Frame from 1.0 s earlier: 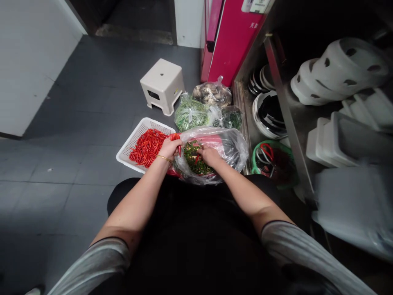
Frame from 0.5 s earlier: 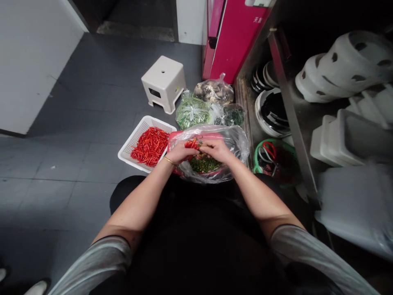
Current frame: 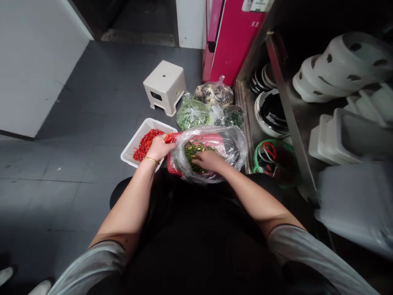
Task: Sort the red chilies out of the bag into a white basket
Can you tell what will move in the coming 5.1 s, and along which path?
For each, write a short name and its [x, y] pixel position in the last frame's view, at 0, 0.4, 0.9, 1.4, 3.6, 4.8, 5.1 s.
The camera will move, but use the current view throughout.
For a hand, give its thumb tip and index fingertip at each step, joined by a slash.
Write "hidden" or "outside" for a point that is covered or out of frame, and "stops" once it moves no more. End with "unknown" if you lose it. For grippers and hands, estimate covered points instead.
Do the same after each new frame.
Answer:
clear plastic bag of green chili stems: [208, 154] [212, 149] [200, 151] stops
handful of red chilies: [170, 139] [183, 130] [163, 141] [186, 148] [186, 140] [172, 136] [173, 136]
left hand: [175, 145]/[171, 145] [192, 137]/[189, 137] [171, 148]/[167, 145] [196, 156]/[194, 152] [198, 141]/[193, 142] [182, 135]/[178, 134] [183, 139]/[179, 139]
right hand: [193, 161]/[197, 160] [192, 175]/[186, 159] [186, 191]/[180, 181] [196, 154]/[199, 154] [208, 144]/[209, 143] [189, 153]/[185, 146] unknown

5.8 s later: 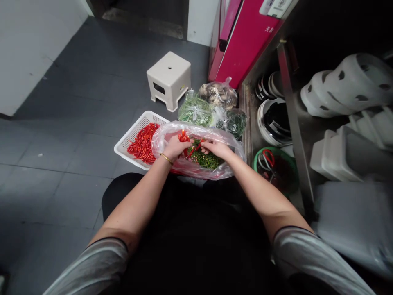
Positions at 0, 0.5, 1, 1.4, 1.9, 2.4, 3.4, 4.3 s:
clear plastic bag of green chili stems: [200, 152] [200, 152] [200, 152] [200, 152] [200, 152] [200, 152] [202, 155] [209, 134]
handful of red chilies: [184, 139] [191, 145] [181, 139] [190, 142] [187, 141] [172, 155] hidden hidden
left hand: [193, 146]/[192, 143] [199, 156]/[196, 152] [192, 142]/[188, 138] [198, 147]/[195, 144] [197, 144]/[196, 142] [181, 155]/[181, 153] [157, 151]/[157, 139] [124, 93]/[97, 87]
right hand: [200, 144]/[199, 148] [198, 142]/[202, 151] [193, 153]/[189, 151] [196, 143]/[199, 146] [194, 147]/[198, 155] [213, 159]/[214, 165] [237, 151]/[246, 142] [322, 76]/[326, 68]

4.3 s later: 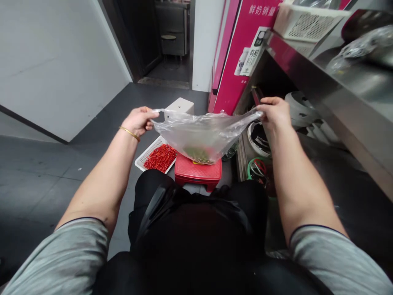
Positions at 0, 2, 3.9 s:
clear plastic bag of green chili stems: [201, 138] [215, 131] hidden
right hand: [258, 104]/[261, 100] [218, 149]/[219, 136] unknown

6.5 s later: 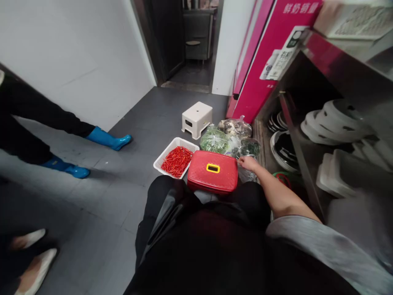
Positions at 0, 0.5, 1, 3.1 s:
empty white basket: hidden hidden [163, 138] [121, 175]
right hand: [239, 162]/[239, 165] [251, 160]/[249, 162] [250, 169]/[249, 173] [249, 177]/[249, 180]

